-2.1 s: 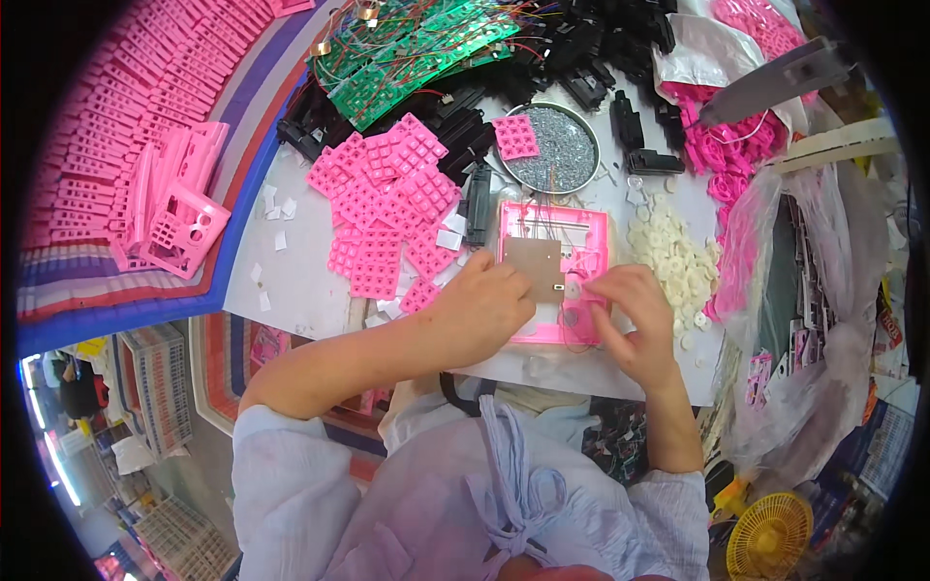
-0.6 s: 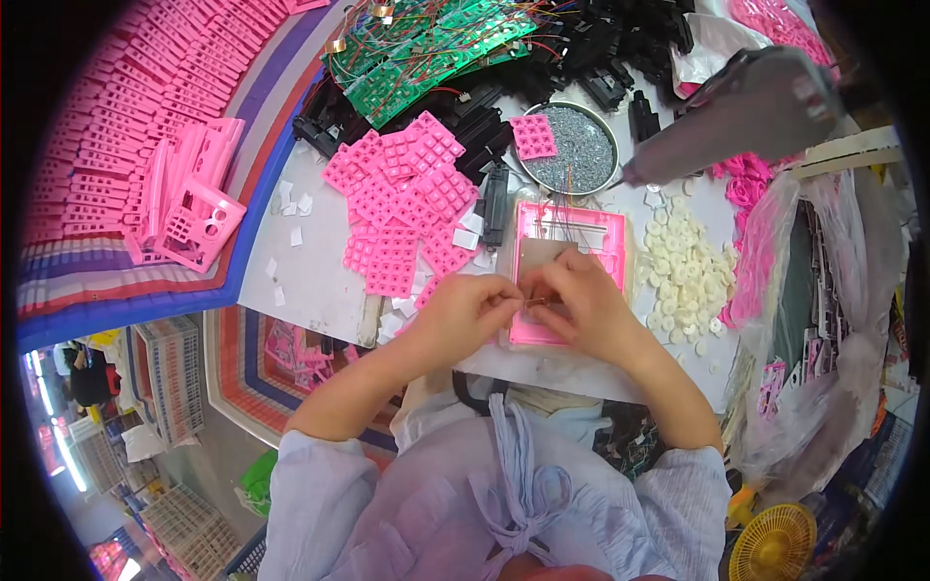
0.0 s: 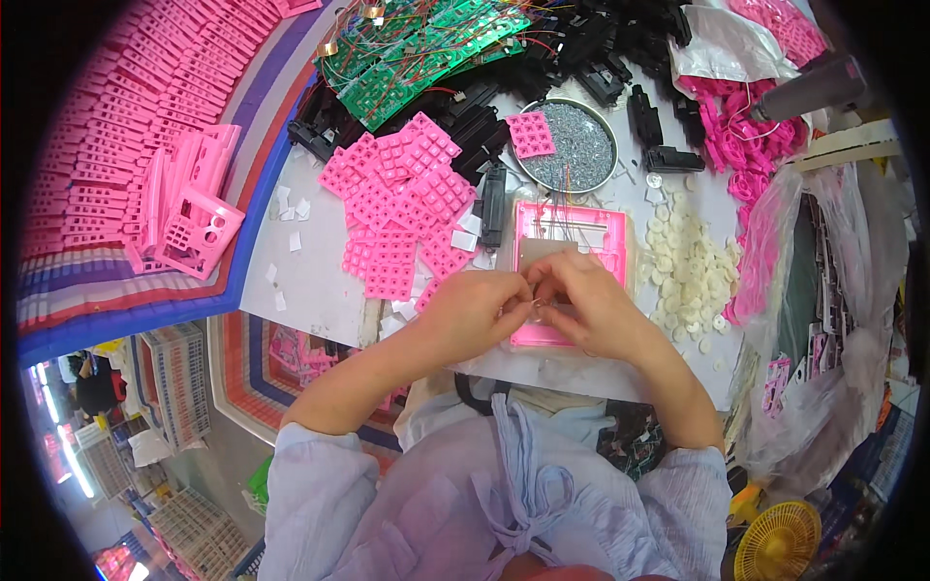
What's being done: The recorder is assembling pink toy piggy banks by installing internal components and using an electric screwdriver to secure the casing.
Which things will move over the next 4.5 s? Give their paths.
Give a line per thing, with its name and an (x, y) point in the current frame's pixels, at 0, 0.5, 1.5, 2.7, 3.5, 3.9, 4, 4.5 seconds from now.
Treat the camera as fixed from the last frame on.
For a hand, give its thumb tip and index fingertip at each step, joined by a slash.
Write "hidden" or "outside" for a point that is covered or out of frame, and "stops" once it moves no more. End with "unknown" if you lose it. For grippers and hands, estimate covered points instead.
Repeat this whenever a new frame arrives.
left hand: (522, 310)/(522, 302) (520, 304)/(521, 309) (521, 323)/(525, 319) (530, 308)/(536, 300) (547, 308)/(532, 309) (532, 311)/(529, 304) (530, 314)/(530, 306) (527, 332)/(527, 324)
right hand: (544, 313)/(538, 284) (548, 313)/(541, 285) (552, 314)/(553, 302) (553, 331)/(558, 323) (548, 344)/(544, 327) (562, 340)/(561, 322) (556, 345)/(553, 325) (548, 348)/(542, 324)

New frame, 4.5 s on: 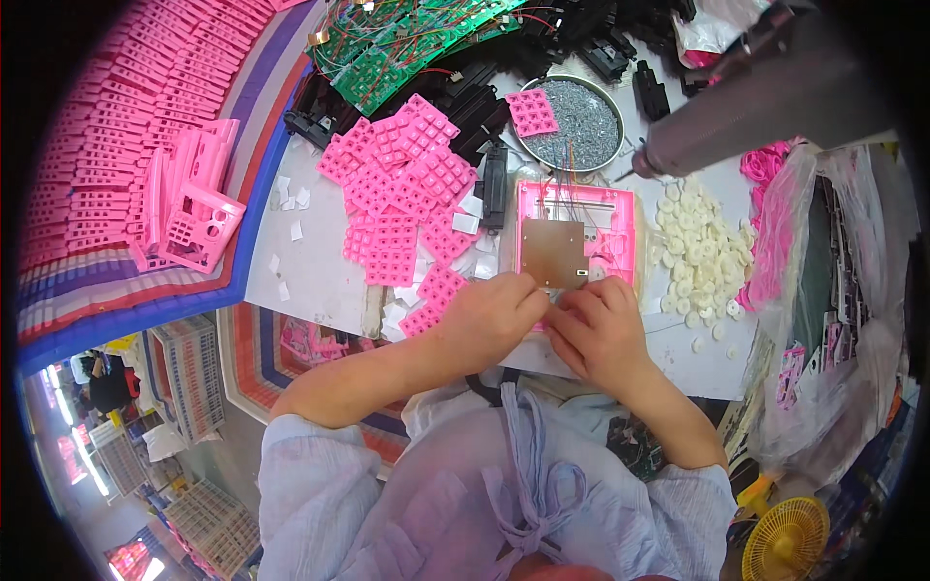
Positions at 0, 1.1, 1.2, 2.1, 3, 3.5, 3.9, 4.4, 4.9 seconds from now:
left hand: (532, 317)/(532, 308) (505, 295)/(497, 290) (507, 291)/(500, 289) (552, 303)/(555, 281) (600, 300)/(614, 272) (569, 343)/(597, 328) (562, 351)/(603, 330) (567, 341)/(601, 321) (551, 184)/(546, 158)
right hand: (555, 334)/(548, 308) (548, 328)/(543, 296) (549, 330)/(541, 297) (596, 304)/(593, 278) (607, 347)/(609, 335) (615, 336)/(616, 322) (620, 350)/(615, 326) (576, 205)/(590, 200) (557, 257)/(552, 239)

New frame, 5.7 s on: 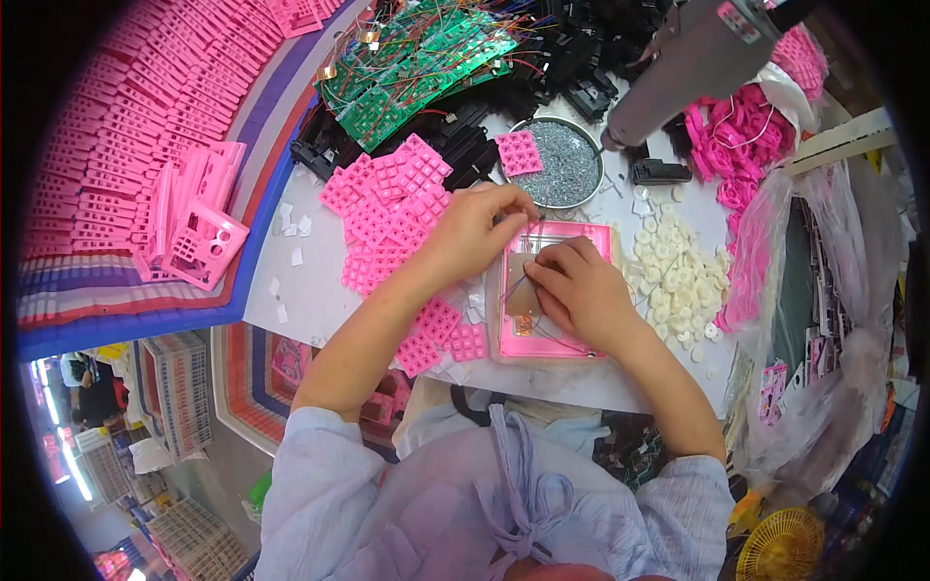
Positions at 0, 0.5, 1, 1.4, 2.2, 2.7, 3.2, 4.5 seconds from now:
left hand: (522, 220)/(525, 213) (521, 244)/(526, 239) (518, 269)/(520, 262) (544, 266)/(548, 259) (540, 257)/(542, 245) (539, 255)/(540, 249) (536, 250)/(535, 243) (565, 274)/(562, 269)
right hand: (544, 294)/(536, 269) (544, 304)/(532, 272) (566, 222)/(554, 207) (591, 246)/(593, 236) (660, 336)/(657, 334) (659, 255)/(668, 214) (577, 239)/(581, 236) (584, 296)/(590, 291)

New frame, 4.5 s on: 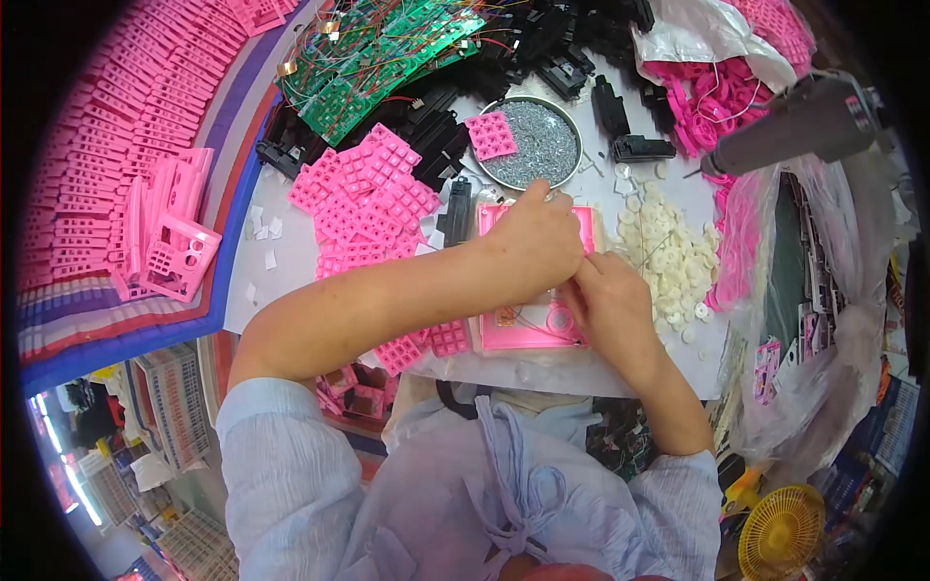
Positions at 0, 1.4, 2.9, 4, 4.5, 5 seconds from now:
left hand: (545, 259)/(542, 254) (548, 234)/(551, 226) (541, 254)/(537, 248) (531, 230)/(526, 226) (536, 229)/(533, 220) (536, 244)/(534, 237)
right hand: (567, 282)/(573, 277) (563, 263)/(562, 252) (573, 273)/(569, 255) (561, 271)/(555, 252) (575, 254)/(568, 252) (581, 284)/(566, 256)

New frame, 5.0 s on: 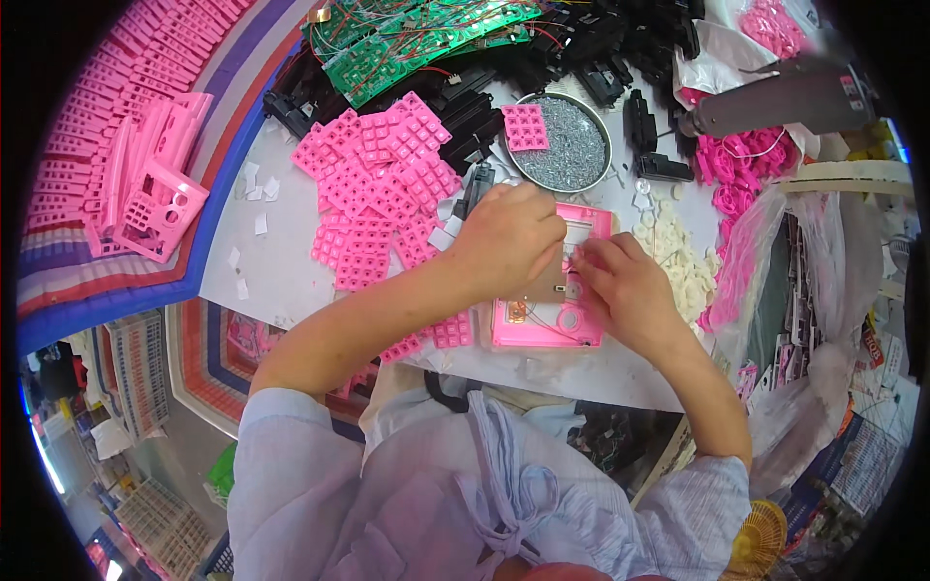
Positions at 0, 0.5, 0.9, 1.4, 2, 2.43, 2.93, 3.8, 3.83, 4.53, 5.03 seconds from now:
black plastic bracket: (639, 123) (639, 123) (639, 123) (639, 123) (639, 123) (638, 114) (595, 182) (547, 275) (546, 276) (535, 276) (537, 274)
left hand: (555, 244)/(554, 236) (528, 219)/(529, 210) (522, 202)/(504, 191) (543, 227)/(540, 216) (546, 241)/(547, 233) (533, 231)/(529, 227) (504, 210)/(502, 206) (525, 251)/(525, 246) (524, 254)/(524, 248) (533, 255)/(518, 253) (532, 256)/(525, 248)
right hand: (591, 289)/(581, 260) (595, 291)/(578, 262) (582, 247)/(572, 230) (563, 224)/(561, 214) (571, 269)/(564, 223) (636, 155)/(650, 124) (609, 222)/(624, 173) (577, 293)/(557, 250) stops

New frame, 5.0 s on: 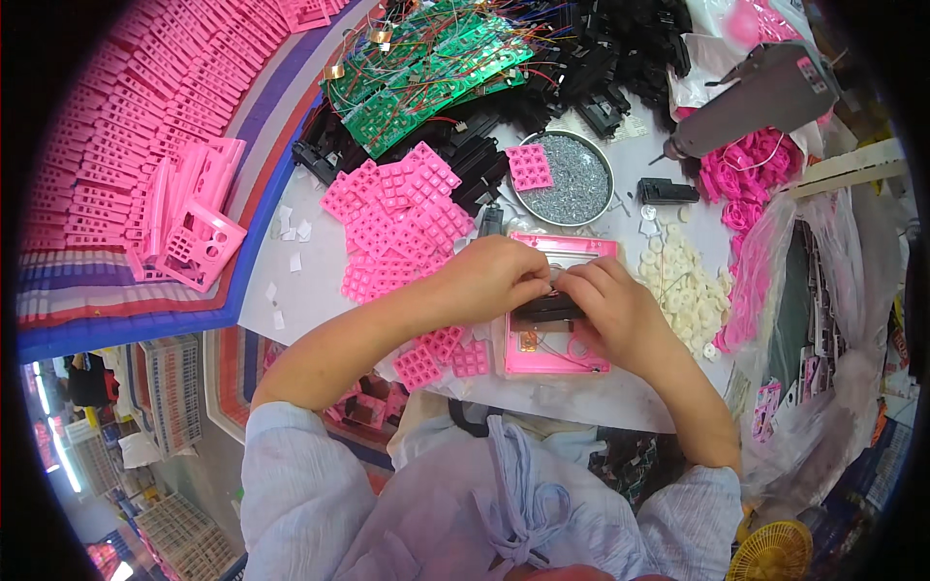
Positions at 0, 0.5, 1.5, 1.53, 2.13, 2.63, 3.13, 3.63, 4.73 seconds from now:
gray electric screwdriver: (756, 102) (756, 102) (756, 102) (756, 102) (756, 102) (756, 102) (756, 102) (756, 102) (777, 305)
black plastic bracket: (549, 306) (552, 302) (560, 297) (561, 298) (561, 296) (556, 295) (544, 303) (541, 307) (582, 299)
left hand: (542, 289)/(536, 282) (531, 288)/(533, 280) (538, 284)/(540, 273) (539, 285)/(542, 274) (546, 284)/(542, 277) (540, 289)/(536, 281) (542, 286)/(532, 282) (545, 285)/(536, 278) (571, 281)/(572, 273)
right hand: (583, 320)/(563, 283) (584, 320)/(563, 281) (574, 315)/(576, 276) (578, 318)/(578, 278) (574, 317)/(569, 273) (573, 318)/(565, 288) (572, 322)/(560, 292) (572, 324)/(565, 288) (698, 307)/(703, 250)

